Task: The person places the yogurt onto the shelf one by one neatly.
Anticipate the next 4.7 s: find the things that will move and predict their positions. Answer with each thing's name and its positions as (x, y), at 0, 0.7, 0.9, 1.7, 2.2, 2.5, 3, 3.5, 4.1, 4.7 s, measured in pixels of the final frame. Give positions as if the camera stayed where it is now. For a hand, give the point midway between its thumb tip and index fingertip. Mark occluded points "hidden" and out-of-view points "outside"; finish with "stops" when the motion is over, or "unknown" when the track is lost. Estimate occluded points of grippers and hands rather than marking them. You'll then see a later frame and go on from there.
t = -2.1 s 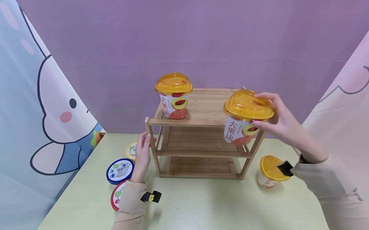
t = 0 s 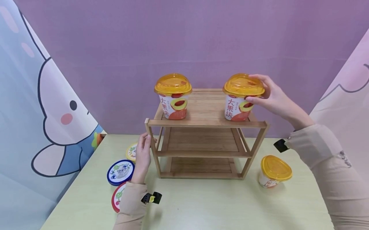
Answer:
right hand: (247, 87) (248, 86) (249, 85) (272, 96) (278, 117) (274, 131) (272, 150) (271, 162) (271, 171) (272, 171)

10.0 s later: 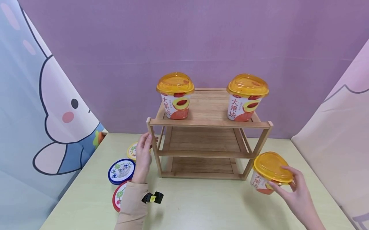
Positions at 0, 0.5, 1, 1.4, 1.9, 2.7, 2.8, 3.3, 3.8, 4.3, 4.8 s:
peach yogurt cup with orange lid: (270, 173) (254, 167) (239, 160) (227, 156) (212, 150) (189, 145) (187, 144) (182, 142) (181, 138) (178, 137) (178, 137)
right hand: (276, 175) (260, 170) (244, 163) (232, 157) (216, 152) (191, 143) (189, 142) (184, 138) (183, 130) (180, 128) (179, 128)

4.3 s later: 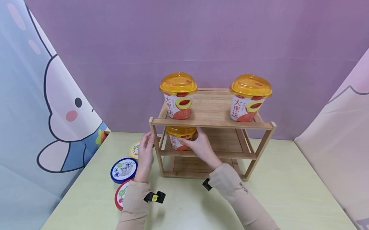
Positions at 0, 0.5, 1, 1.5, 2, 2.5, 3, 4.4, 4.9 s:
right hand: (183, 128) (182, 127) (184, 130) (192, 136) (210, 140) (232, 143) (252, 143) (267, 139) (265, 139)

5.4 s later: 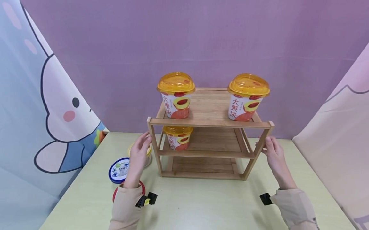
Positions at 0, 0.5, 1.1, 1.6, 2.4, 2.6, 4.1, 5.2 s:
yogurt tub with red-rimmed lid: (129, 193) (129, 193) (129, 193) (129, 193) (134, 194) (134, 194) (136, 191) (144, 186)
left hand: (148, 135) (141, 142) (140, 163) (136, 182) (134, 195) (134, 196) (127, 194) (140, 194)

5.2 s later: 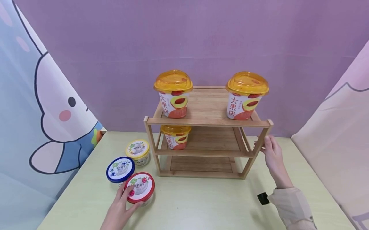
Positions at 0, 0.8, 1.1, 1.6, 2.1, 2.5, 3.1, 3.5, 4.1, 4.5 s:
yogurt tub with red-rimmed lid: (140, 189) (145, 187) (146, 187) (147, 186) (148, 184) (155, 179) (177, 168) (192, 162) (213, 156) (221, 151)
left hand: (138, 194) (144, 190) (146, 188) (147, 188) (148, 185) (156, 180) (178, 170) (194, 165) (215, 159) (223, 153)

